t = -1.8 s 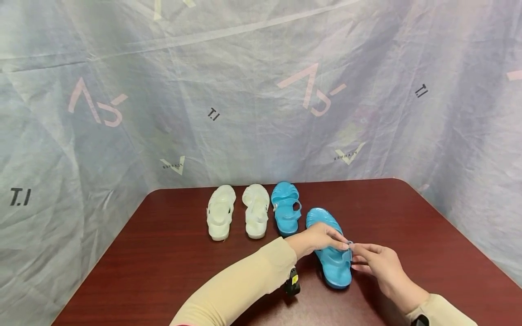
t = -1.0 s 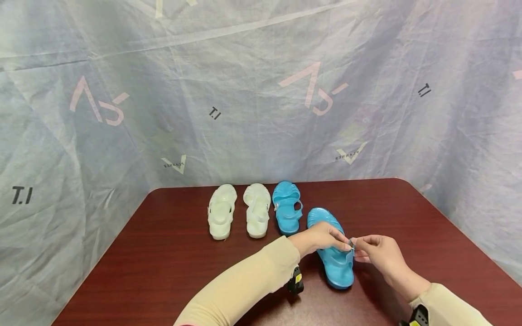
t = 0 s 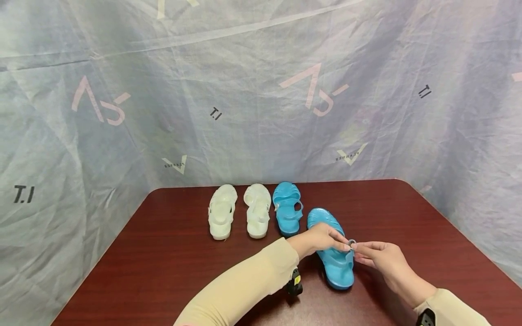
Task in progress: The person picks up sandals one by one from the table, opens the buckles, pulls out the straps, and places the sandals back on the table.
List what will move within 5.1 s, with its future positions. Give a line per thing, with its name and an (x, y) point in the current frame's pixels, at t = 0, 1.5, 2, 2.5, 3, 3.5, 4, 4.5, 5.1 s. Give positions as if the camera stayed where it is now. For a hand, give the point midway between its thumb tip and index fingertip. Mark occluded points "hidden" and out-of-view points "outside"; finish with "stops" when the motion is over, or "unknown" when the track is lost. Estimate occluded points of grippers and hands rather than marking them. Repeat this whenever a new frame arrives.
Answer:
left hand: (351, 248) (351, 246) (347, 245) (347, 241) (343, 238) (344, 240) stops

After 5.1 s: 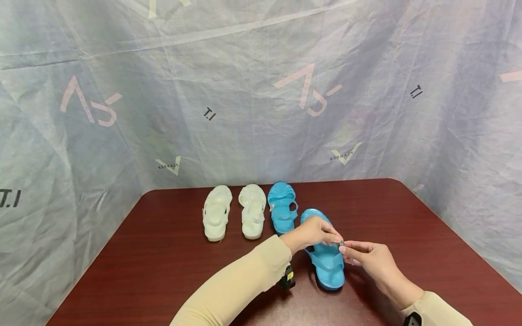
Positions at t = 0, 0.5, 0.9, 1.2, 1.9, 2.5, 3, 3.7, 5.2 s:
left hand: (343, 241) (342, 241) (336, 237) (330, 236) (318, 225) (312, 213) (303, 227) (311, 257) (317, 257)
right hand: (343, 246) (345, 246) (345, 247) (345, 246) (347, 247) (351, 240) (348, 245) (341, 254) (338, 257)

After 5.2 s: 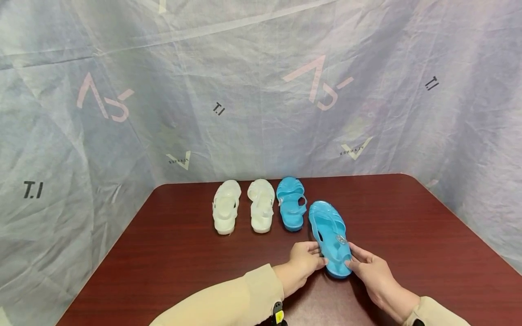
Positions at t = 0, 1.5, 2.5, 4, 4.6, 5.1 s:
blue plastic sandal: (330, 239) (330, 227) (328, 216) (325, 206) stops
left hand: (327, 253) (325, 239) (324, 227) (321, 214) stops
right hand: (347, 253) (346, 240) (345, 228) (341, 217) stops

